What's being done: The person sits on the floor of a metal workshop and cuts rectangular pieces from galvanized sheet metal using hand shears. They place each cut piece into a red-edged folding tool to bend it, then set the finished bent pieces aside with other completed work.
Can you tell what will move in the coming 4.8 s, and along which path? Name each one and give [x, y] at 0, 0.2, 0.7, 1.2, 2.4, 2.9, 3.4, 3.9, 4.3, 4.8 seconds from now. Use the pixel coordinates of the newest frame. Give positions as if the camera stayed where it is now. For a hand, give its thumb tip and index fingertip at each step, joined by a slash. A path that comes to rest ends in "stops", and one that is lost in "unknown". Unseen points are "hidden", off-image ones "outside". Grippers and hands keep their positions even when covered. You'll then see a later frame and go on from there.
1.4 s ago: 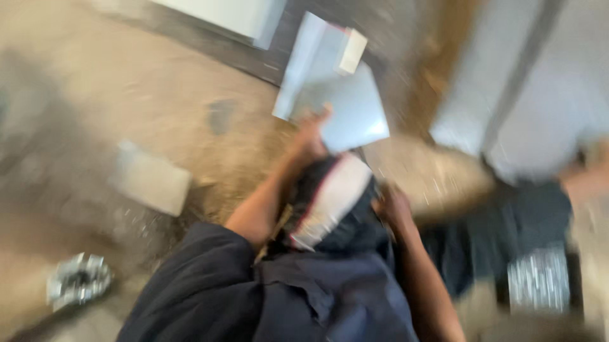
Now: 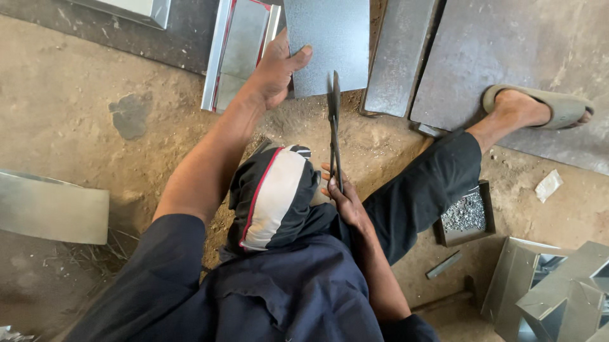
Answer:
galvanized sheet metal piece: [328, 46] [330, 42] [338, 54] [332, 79] [311, 118] [257, 69] [317, 114] [312, 121] [312, 124] [312, 116]
dark metal hand shears: [335, 128] [335, 128] [338, 124] [335, 124] [325, 152] [322, 138] [351, 157] [332, 129] stops
left hand: [314, 50]/[313, 24] [317, 49]/[317, 23] [324, 68]/[323, 38] [322, 94]/[324, 71] [314, 112]/[321, 105] [262, 66]/[253, 45] [319, 117]/[319, 91] [315, 109]/[319, 89] [303, 101]/[310, 87] [293, 105]/[302, 96]
right hand: [330, 179]/[324, 165] [330, 177]/[325, 167] [330, 171]/[325, 174] [329, 169]/[326, 174] [318, 169]/[326, 182] [322, 169]/[336, 173] [323, 138]/[328, 122] [327, 142]/[323, 152] [330, 145]/[324, 148] [323, 142]/[319, 155]

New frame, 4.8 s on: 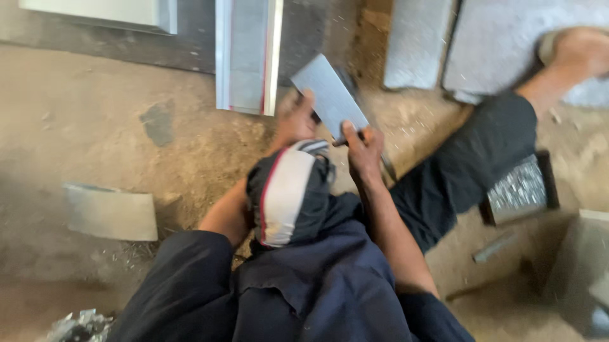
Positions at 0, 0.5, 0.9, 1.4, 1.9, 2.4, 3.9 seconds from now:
galvanized sheet metal piece: [330, 98] [249, 61] [255, 61] [255, 47] [258, 42] [257, 50] [298, 64]
dark metal hand shears: [373, 133] [373, 133] [373, 133] [373, 133] [373, 133] [373, 133] outside
red-edged metal folding tool: [247, 49] [247, 49] [252, 49] [249, 46] [251, 37] [250, 41] [349, 89]
left hand: [308, 89]/[316, 77] [244, 34]/[235, 26] [244, 47]/[229, 24] [229, 44]/[229, 61] [228, 34]/[231, 52] [231, 34]/[232, 54] [364, 169]/[366, 165]
right hand: [346, 124]/[343, 138] [337, 140]/[333, 139] [356, 156]/[354, 156] [369, 164]/[366, 164] [370, 163]/[368, 163] [379, 166]/[376, 166] [427, 233]/[425, 224]

